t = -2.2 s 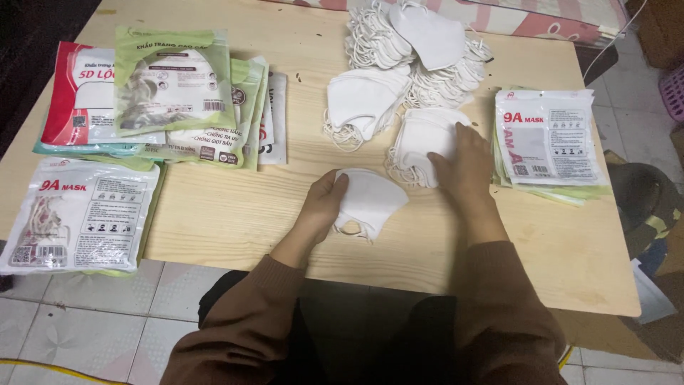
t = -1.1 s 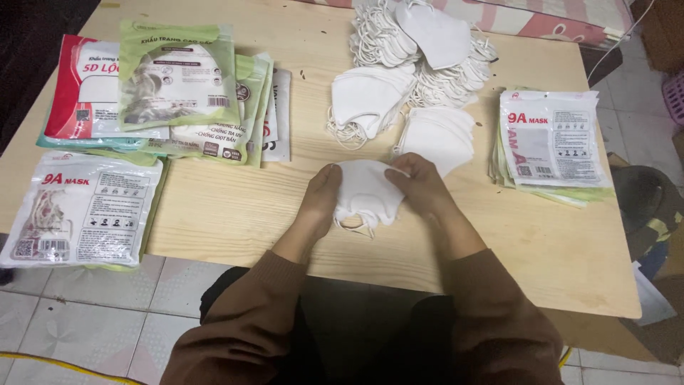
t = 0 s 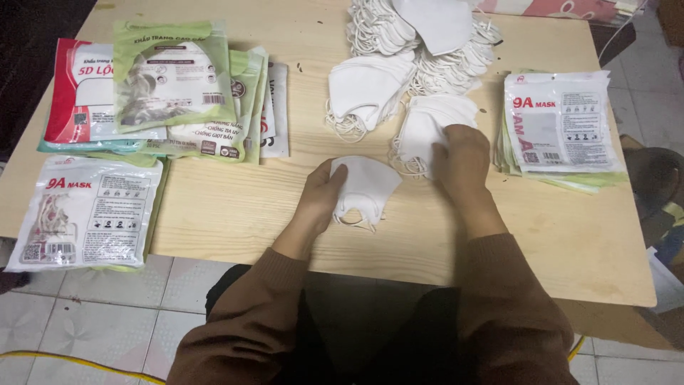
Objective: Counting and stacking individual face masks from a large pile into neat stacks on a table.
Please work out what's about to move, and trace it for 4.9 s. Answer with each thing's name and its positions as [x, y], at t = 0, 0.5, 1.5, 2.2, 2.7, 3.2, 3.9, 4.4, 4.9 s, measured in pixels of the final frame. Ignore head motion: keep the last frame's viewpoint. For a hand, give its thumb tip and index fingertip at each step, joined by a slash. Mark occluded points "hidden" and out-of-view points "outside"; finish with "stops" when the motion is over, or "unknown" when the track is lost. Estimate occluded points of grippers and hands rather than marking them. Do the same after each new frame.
white face mask: [427, 132] [387, 178] hidden hidden hidden hidden hidden hidden hidden
white face mask: hidden hidden [428, 136] [422, 130] [372, 181] hidden hidden hidden hidden
white face mask: hidden hidden hidden hidden hidden [432, 125] [422, 131] [372, 182] hidden
left hand: [344, 167]/[351, 159] [337, 162]/[346, 156] [346, 169]/[351, 159] [342, 167]/[348, 159] [339, 161]/[347, 155] [347, 169]/[351, 159] [345, 169]/[349, 160] [342, 163]/[351, 157] [350, 174]/[344, 137]
right hand: [439, 144]/[447, 132] [400, 166]/[402, 153] [437, 145]/[455, 126] [449, 125]/[449, 123] [394, 170]/[393, 163] [434, 135]/[438, 128] [454, 124]/[459, 122] [391, 168]/[393, 163] [439, 135]/[452, 118]

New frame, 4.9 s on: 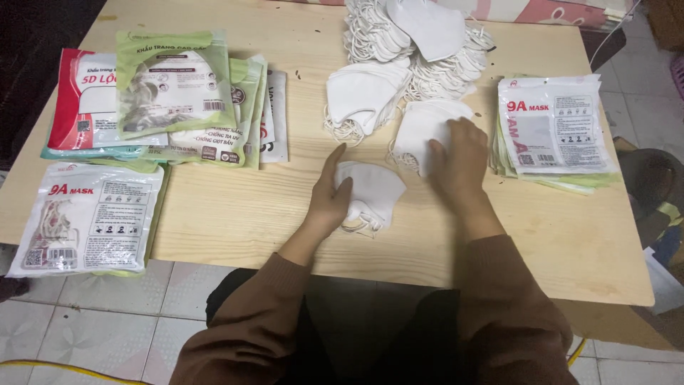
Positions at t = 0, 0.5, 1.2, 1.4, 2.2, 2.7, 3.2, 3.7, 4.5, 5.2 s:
white face mask: [427, 130] [424, 132] [370, 183] hidden hidden hidden hidden hidden hidden hidden
white face mask: hidden hidden hidden [433, 122] [430, 132] [412, 143] [369, 182] hidden hidden hidden
white face mask: hidden hidden hidden hidden hidden hidden hidden [434, 128] [421, 153] [428, 137]
left hand: [348, 179]/[341, 143] [352, 185]/[359, 172] [349, 169]/[353, 170] stops
right hand: [434, 140]/[447, 123] [445, 131]/[449, 129] [386, 169]/[387, 167] [426, 143]/[424, 136] [436, 151]/[459, 127] [418, 155]/[424, 143] [377, 185]/[380, 168] [427, 159]/[432, 149] [437, 151]/[443, 136] [463, 127]/[470, 121]

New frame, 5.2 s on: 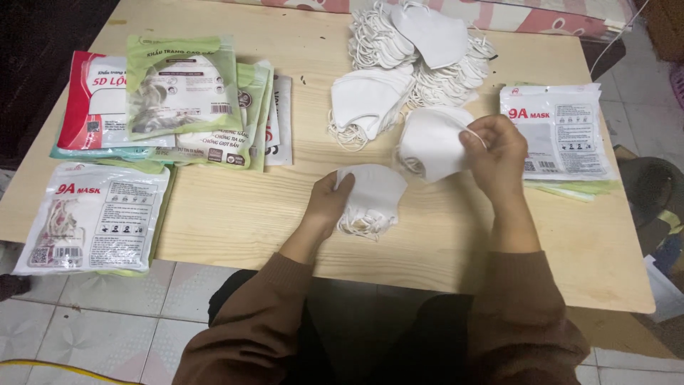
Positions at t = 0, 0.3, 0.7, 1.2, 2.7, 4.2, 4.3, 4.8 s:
white face mask: [432, 143] [406, 175] [381, 192] [402, 174] hidden hidden hidden hidden
white face mask: hidden hidden hidden hidden [429, 144] [389, 177] [399, 172] [373, 188]
left hand: [352, 175]/[354, 174] [353, 173]/[357, 174] [347, 167]/[360, 173] [351, 171]/[358, 175] [358, 186]/[371, 177] [348, 174]/[350, 168] [350, 172]/[352, 164] [347, 173]/[358, 170]
right hand: [466, 134]/[473, 127] [426, 157]/[433, 148] [400, 175]/[400, 166] [423, 156]/[423, 150] [434, 161]/[455, 130] [421, 155]/[416, 149] [424, 156]/[421, 151] [399, 161]/[394, 157]

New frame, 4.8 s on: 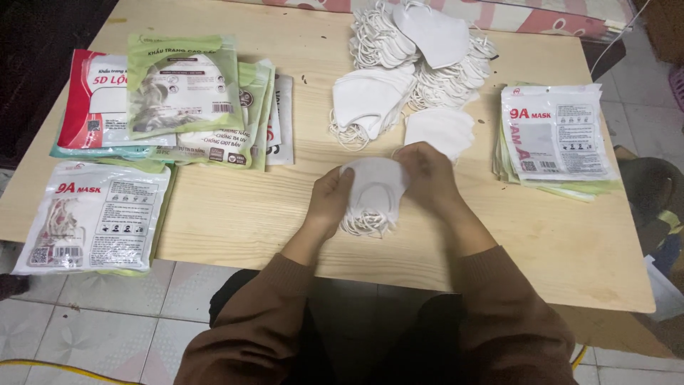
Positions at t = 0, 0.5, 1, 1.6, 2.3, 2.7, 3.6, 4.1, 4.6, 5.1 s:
white face mask: hidden [435, 133] [423, 159] [431, 140] [377, 192] hidden hidden hidden hidden hidden
white face mask: hidden hidden hidden hidden hidden [431, 137] [392, 171] [379, 186] [394, 171] hidden
right hand: [399, 159]/[395, 155] [434, 163]/[431, 155] [434, 166]/[447, 145] [462, 129]/[459, 126] [391, 170]/[387, 169] [437, 155]/[465, 127] [425, 153]/[421, 142] [405, 171]/[401, 161] [423, 151]/[416, 148] [433, 161]/[440, 143]

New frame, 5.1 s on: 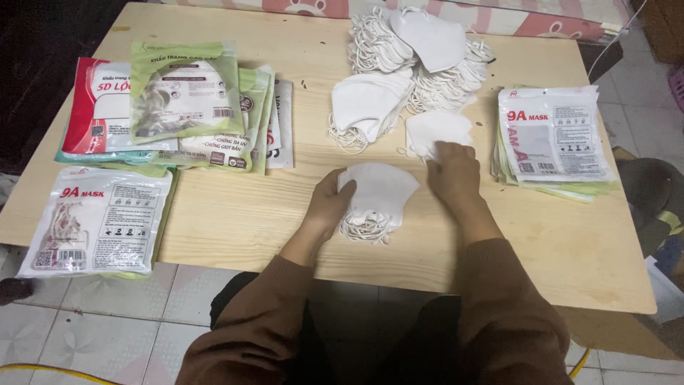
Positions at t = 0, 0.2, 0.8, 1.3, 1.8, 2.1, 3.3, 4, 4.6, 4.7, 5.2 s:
white face mask: [436, 133] [438, 137] [429, 150] [437, 138] [373, 190] hidden hidden hidden hidden hidden hidden
white face mask: hidden hidden hidden hidden [435, 147] [426, 149] [369, 184] hidden hidden hidden hidden
left hand: [354, 183]/[354, 169] [358, 191]/[346, 154] [356, 193]/[366, 180] [356, 192]/[365, 180] [352, 179]/[357, 185] [355, 179]/[357, 177] [337, 169]/[354, 169] [343, 174]/[353, 172] stops
right hand: [432, 164]/[439, 146] [430, 167]/[436, 156] [436, 163]/[460, 133] [450, 146]/[451, 141] [389, 196]/[387, 196] [441, 159]/[441, 148] [387, 196]/[385, 188] [439, 169]/[440, 159] [455, 150]/[453, 146] [444, 162]/[454, 148] [455, 152]/[455, 146]

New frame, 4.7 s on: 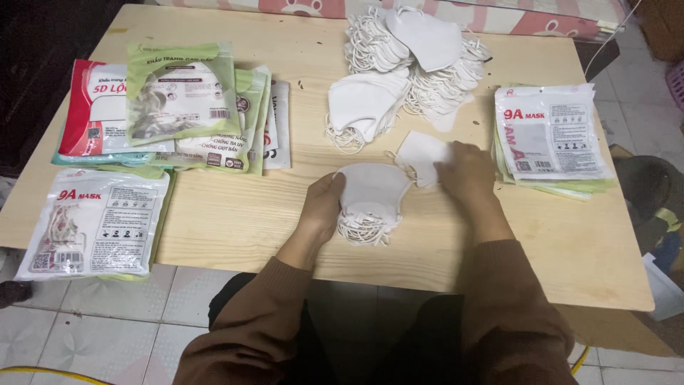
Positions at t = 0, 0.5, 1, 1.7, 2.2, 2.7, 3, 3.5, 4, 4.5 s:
stack of white face masks: [371, 200] [372, 200] [369, 201] [373, 200] [372, 200] [363, 202] [343, 170] [328, 164] [349, 178] [362, 190]
white face mask: [423, 156] [425, 154] [405, 158] hidden hidden hidden hidden hidden hidden hidden
white face mask: hidden hidden hidden [427, 147] [424, 133] [363, 186] hidden hidden hidden hidden
bundle of white face masks: hidden hidden hidden hidden hidden hidden [372, 214] [378, 200] [410, 166] [413, 149]
left hand: [340, 176]/[350, 174] [343, 175]/[353, 174] [342, 175]/[352, 174] [349, 178]/[355, 173] [345, 177]/[353, 173] [348, 174]/[353, 174] [311, 160]/[316, 153] [297, 154]/[300, 148] [318, 164]/[324, 158] [336, 170]/[341, 164]
right hand: [442, 162]/[452, 148] [453, 151]/[453, 146] [433, 148]/[431, 143] [432, 167]/[440, 153] [435, 147]/[436, 138] [372, 209]/[367, 192] [394, 171]/[392, 153] [376, 196]/[381, 162] [394, 202]/[419, 147] [412, 176]/[416, 156]

